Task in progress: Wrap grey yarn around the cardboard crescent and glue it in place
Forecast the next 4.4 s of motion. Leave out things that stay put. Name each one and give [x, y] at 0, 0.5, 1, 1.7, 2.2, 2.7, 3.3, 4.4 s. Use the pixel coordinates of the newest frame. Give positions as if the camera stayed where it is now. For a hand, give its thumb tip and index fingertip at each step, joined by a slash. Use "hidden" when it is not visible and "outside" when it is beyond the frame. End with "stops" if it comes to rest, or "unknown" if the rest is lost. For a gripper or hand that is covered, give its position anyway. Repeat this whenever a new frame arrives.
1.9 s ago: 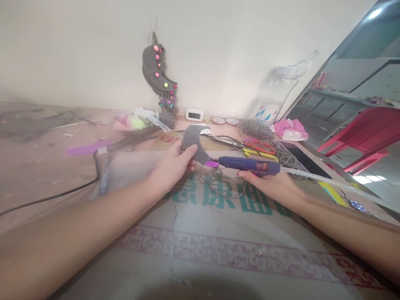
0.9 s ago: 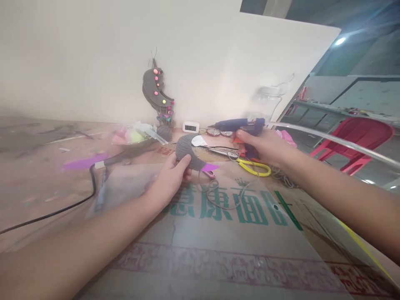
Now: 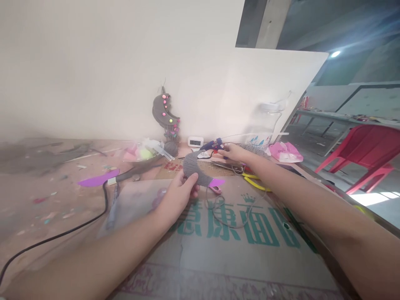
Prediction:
yarn-wrapped crescent with purple tip: [192, 165] [187, 165] [197, 171] [201, 174] [202, 172] [205, 175] [215, 182] [221, 179]
left hand: [201, 173]/[198, 176] [202, 173]/[198, 176] [203, 178]/[201, 177] [207, 182]/[204, 184] [208, 181]/[207, 182] [212, 185]/[210, 187] [217, 190]/[215, 180] [222, 205]/[224, 193]
right hand: [217, 153]/[221, 153] [215, 194]/[210, 182] [221, 198]/[221, 201] [217, 203]/[217, 203] [230, 190]/[232, 192] [230, 187]/[229, 190] [221, 196]/[228, 208] [225, 190]/[234, 203]

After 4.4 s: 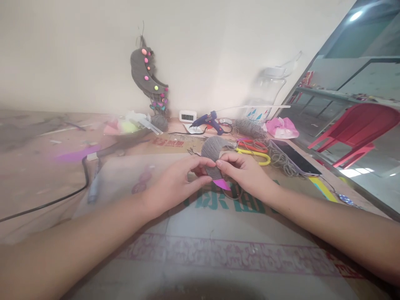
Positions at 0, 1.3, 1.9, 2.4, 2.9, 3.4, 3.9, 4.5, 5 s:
left hand: [211, 178]/[215, 166] [208, 176]/[212, 157] [201, 160]/[197, 169] [201, 160]/[199, 168] [210, 172]/[206, 175] [207, 175]/[201, 182] [203, 161]/[202, 172] [199, 154]/[191, 165] [203, 159]/[196, 167]
right hand: [215, 162]/[225, 175] [216, 161]/[225, 175] [214, 168]/[209, 163] [211, 177]/[209, 175] [212, 166]/[219, 177] [213, 168]/[221, 178] [214, 165]/[221, 176] [215, 163]/[224, 174] [212, 167]/[221, 177]

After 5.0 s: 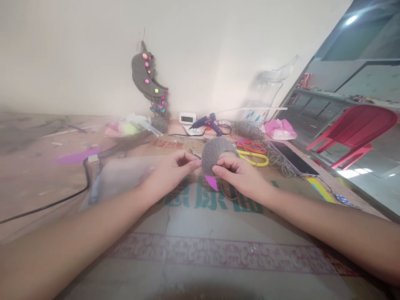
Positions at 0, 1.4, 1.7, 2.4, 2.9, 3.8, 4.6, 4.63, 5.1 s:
yarn-wrapped crescent with purple tip: [212, 152] [206, 149] [205, 148] [208, 169] [187, 155] [188, 147] [185, 144] stops
left hand: [202, 160]/[195, 169] [201, 159]/[193, 170] [201, 159]/[193, 169] [205, 166]/[203, 166] [204, 162]/[205, 165] [204, 160]/[196, 177] [197, 155]/[189, 171] stops
right hand: [211, 168]/[220, 178] [213, 166]/[211, 171] [209, 174]/[212, 177] [212, 169]/[211, 173] [215, 167]/[207, 160] [214, 162]/[212, 170] [216, 164]/[215, 160] [217, 163]/[214, 160] [226, 162]/[213, 151]

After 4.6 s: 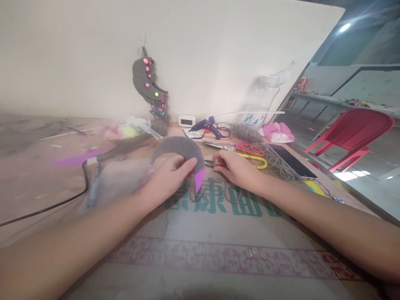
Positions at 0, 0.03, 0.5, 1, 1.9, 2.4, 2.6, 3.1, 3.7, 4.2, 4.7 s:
small black thread snips: [213, 163] [214, 162] [218, 162] [217, 165] [213, 170] stops
left hand: [197, 158]/[189, 174] [197, 158]/[189, 174] [196, 157]/[189, 172] [196, 157]/[189, 172] [199, 161]/[190, 175] [200, 162]/[190, 176] [200, 162]/[191, 177] [201, 161]/[190, 177] [201, 162]/[191, 178] [202, 162]/[191, 177] [203, 165]/[192, 180]
right hand: [216, 167]/[214, 163] [217, 166]/[214, 163] [225, 165]/[212, 154] [220, 169]/[212, 158] [216, 177]/[210, 168] [216, 177]/[210, 169] [216, 177]/[210, 168] [218, 176]/[211, 167] [217, 177]/[210, 169] [219, 175]/[210, 165] [216, 179]/[210, 167]

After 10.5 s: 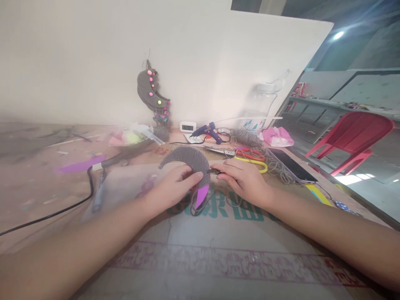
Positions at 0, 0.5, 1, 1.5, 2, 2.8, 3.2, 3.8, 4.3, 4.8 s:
small black thread snips: [214, 172] [214, 172] [214, 171] [214, 171] [214, 172] [215, 171] [215, 171] [221, 159] hidden hidden
left hand: [204, 172]/[191, 186] [204, 171]/[193, 185] [205, 171]/[193, 184] [204, 170]/[194, 184] [205, 171]/[194, 184] [203, 169]/[193, 184] [204, 172]/[192, 186] [202, 168]/[193, 183] [202, 167]/[194, 184] [196, 162]/[190, 180]
right hand: [219, 177]/[212, 169] [219, 176]/[211, 168] [220, 174]/[213, 168] [219, 175]/[212, 168] [219, 176]/[211, 170] [219, 175]/[212, 167] [219, 175]/[211, 168] [224, 163]/[217, 155] [210, 176]/[210, 182] [216, 165]/[214, 172]

